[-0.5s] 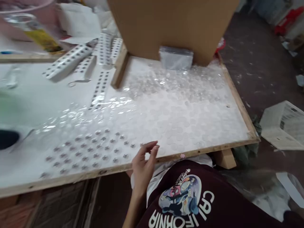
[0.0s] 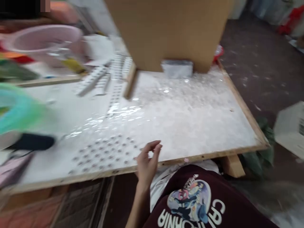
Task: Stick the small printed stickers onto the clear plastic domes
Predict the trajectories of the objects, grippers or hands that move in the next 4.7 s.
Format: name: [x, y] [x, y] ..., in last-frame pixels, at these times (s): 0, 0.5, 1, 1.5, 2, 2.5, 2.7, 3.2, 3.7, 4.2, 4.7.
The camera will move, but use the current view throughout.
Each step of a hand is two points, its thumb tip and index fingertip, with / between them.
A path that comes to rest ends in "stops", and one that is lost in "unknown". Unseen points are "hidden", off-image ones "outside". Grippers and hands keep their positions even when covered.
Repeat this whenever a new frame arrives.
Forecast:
white strip of printed stickers: hidden hidden hidden [92, 72] [66, 169] outside outside [76, 215] [90, 209] [87, 210] [84, 212]
left hand: [159, 144]/[158, 141] [114, 163]/[119, 162] [94, 174]/[102, 173] [81, 180]/[88, 178] [53, 185]/[58, 184] outside outside [65, 213]/[78, 214] [74, 198]/[85, 203] [68, 205]/[80, 206] [65, 206]/[78, 208]

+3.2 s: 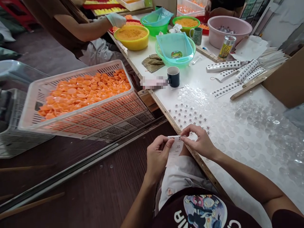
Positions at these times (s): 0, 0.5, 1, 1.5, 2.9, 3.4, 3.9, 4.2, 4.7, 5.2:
white strip of printed stickers: [175, 148] [175, 150] [170, 146] [169, 144] [172, 142] [170, 129] [171, 131] [172, 127] [173, 126] [172, 129]
left hand: [173, 139]/[172, 146] [176, 133]/[174, 142] [168, 131]/[168, 138] [167, 130]/[167, 137] unknown
right hand: [181, 137]/[182, 138] [181, 123]/[182, 113] [189, 98]/[189, 91] [189, 97]/[187, 93] [170, 127]/[171, 127] [185, 96]/[182, 91] [188, 97]/[185, 91] [185, 97]/[182, 94] [175, 123]/[175, 120] [176, 119]/[177, 121]

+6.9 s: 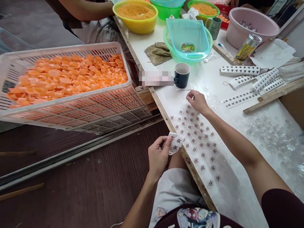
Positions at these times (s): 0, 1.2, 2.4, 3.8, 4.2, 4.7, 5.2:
white strip of printed stickers: [175, 143] [173, 144] [173, 145] [172, 143] [168, 140] [172, 143] [172, 144]
left hand: [172, 139]/[173, 141] [170, 136]/[170, 137] [169, 136]/[168, 144] [167, 136]/[167, 144] [164, 133]/[164, 139] [169, 134]/[170, 136] [169, 135]/[170, 140]
right hand: [187, 99]/[186, 99] [174, 138]/[176, 139] [192, 95]/[194, 86] [187, 95]/[185, 91] [170, 135]/[172, 134] [176, 131]/[178, 132] [177, 114]/[176, 105]

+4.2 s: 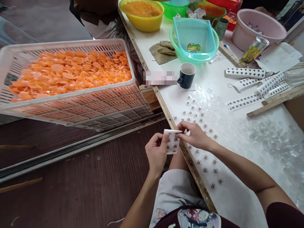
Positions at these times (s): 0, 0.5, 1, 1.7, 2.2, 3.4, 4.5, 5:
left hand: [169, 134]/[168, 140] [173, 135]/[174, 137] [174, 136]/[173, 141] [172, 134]/[172, 140] stops
right hand: [175, 136]/[176, 135] [181, 132]/[183, 134] [183, 115]/[182, 106] [201, 88]/[200, 79] [202, 88]/[201, 89] [177, 134]/[177, 134] [195, 91]/[197, 83] [200, 87]/[201, 85]

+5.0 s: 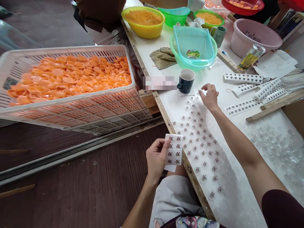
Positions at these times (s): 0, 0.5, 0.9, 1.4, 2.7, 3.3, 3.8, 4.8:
white strip of printed stickers: [174, 151] [175, 151] [174, 149] [178, 151] [179, 146] [179, 147] [179, 143] [184, 146]
left hand: [170, 140]/[170, 144] [171, 140]/[171, 144] [170, 139]/[170, 144] [174, 139]/[174, 144] [174, 140]/[174, 145] [173, 141]/[173, 145] [173, 139]/[173, 141] [179, 138]/[179, 144]
right hand: [199, 92]/[200, 90] [199, 101]/[198, 99] [177, 134]/[180, 133] [183, 136]/[183, 137] [209, 92]/[211, 87] [204, 100]/[202, 99] [182, 138]/[183, 135] [183, 133]/[183, 121]

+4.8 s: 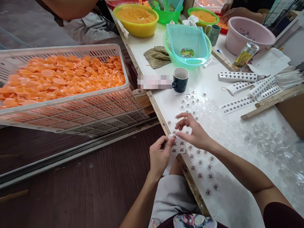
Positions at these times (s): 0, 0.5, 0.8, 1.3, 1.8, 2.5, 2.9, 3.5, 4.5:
white strip of printed stickers: [178, 146] [177, 147] [176, 148] [173, 147] [172, 149] [175, 149] [175, 149] [181, 151] [178, 151]
left hand: [174, 138]/[174, 144] [174, 138]/[175, 143] [173, 137]/[171, 148] [169, 139]/[168, 150] [168, 141]/[167, 151] [170, 140]/[169, 151] [170, 139]/[169, 150] [179, 143]/[179, 146] [179, 141]/[177, 149]
right hand: [177, 133]/[177, 120] [176, 136]/[174, 124] [178, 133]/[178, 122] [197, 105]/[197, 97] [200, 103]/[200, 103] [200, 108]/[201, 105] [189, 129]/[189, 132] [185, 142]/[186, 143] [182, 139]/[182, 129]

